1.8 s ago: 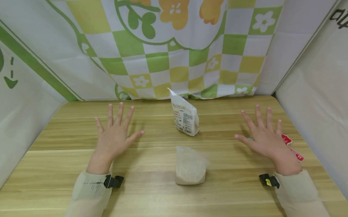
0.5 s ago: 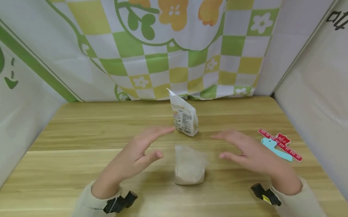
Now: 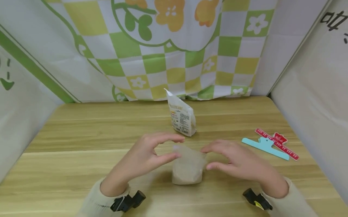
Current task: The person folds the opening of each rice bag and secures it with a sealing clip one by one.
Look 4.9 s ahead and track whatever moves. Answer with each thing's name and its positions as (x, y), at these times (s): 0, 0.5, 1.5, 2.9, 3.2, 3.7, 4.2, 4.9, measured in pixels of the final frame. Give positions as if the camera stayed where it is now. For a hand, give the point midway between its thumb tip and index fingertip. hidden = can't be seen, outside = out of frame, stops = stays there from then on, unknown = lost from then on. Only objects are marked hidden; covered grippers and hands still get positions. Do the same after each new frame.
left hand: (178, 146) (178, 146) (177, 141) (176, 141) (175, 141) (175, 142) stops
right hand: (199, 158) (198, 158) (198, 155) (192, 154) (188, 151) (186, 150) (186, 149) (180, 144)

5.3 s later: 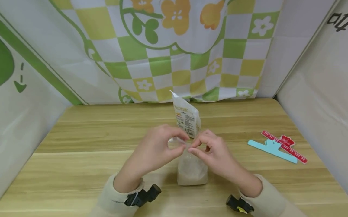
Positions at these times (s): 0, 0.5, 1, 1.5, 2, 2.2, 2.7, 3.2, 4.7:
right hand: (185, 150) (193, 154) (194, 155) (200, 152) (232, 141) (244, 137) (258, 133) (260, 140) (259, 148)

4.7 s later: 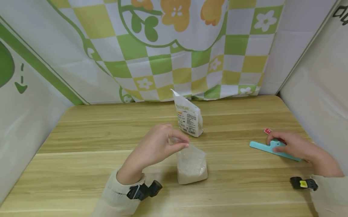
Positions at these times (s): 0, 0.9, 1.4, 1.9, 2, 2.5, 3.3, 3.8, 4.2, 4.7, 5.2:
turquoise sealing clip: (275, 149) (271, 150) (262, 149) (249, 144) (243, 144) (227, 145) (219, 156) (216, 159) (213, 161) (208, 156) (209, 153)
right hand: (262, 146) (258, 143) (255, 143) (247, 142) (243, 142) (230, 143) (223, 156) (222, 158) (221, 160) (214, 156) (210, 153)

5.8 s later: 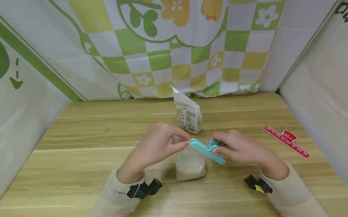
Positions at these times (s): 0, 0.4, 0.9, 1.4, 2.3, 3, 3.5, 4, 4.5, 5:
turquoise sealing clip: (208, 151) (207, 149) (204, 148) (203, 148) (200, 147) (198, 146) (195, 146) (191, 144) (190, 144) (185, 144)
left hand: (185, 142) (181, 140) (175, 139) (174, 139) (171, 139) (170, 141) (169, 142) stops
right hand: (205, 149) (204, 147) (201, 146) (199, 146) (196, 144) (194, 144) (192, 143) (188, 142) (186, 141) (182, 141)

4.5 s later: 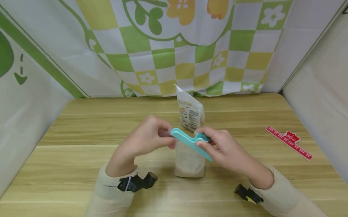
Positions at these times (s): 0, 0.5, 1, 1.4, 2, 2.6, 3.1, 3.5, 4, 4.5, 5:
clear plastic bag of rice: (190, 159) (188, 159) (189, 159) (188, 159) (190, 157) (190, 157) (191, 158) (191, 157) (198, 153) (206, 147) (216, 141)
turquoise sealing clip: (192, 143) (188, 142) (189, 143) (191, 142) (190, 139) (191, 139) (191, 140) (192, 138) (200, 136) (210, 130) (221, 125)
left hand: (171, 141) (171, 142) (171, 143) (172, 143) (171, 142) (175, 159) (179, 162) (179, 162) (186, 158) (194, 153) (204, 147)
right hand: (189, 140) (185, 140) (186, 139) (196, 154) (199, 153) (197, 163) (191, 162) (191, 161) (198, 159) (207, 153) (215, 147)

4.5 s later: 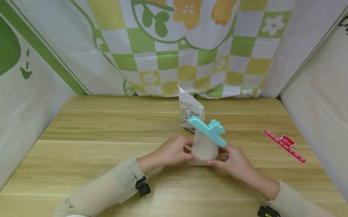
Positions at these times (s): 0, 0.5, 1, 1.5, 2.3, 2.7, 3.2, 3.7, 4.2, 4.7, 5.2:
clear plastic bag of rice: (205, 147) (215, 142) (223, 137) (228, 133) (236, 124) (237, 120) (238, 115) stops
turquoise sealing clip: (209, 131) (220, 126) (229, 122) (236, 117) (244, 108) (245, 104) (246, 98) stops
left hand: (194, 152) (203, 147) (211, 142) (216, 137) (222, 125) (223, 121) (225, 116) (225, 115) (223, 118) (220, 136) (188, 129)
right hand: (205, 153) (214, 148) (221, 143) (227, 138) (233, 130) (234, 126) (236, 122) (236, 120) (238, 119) (249, 115) (247, 111)

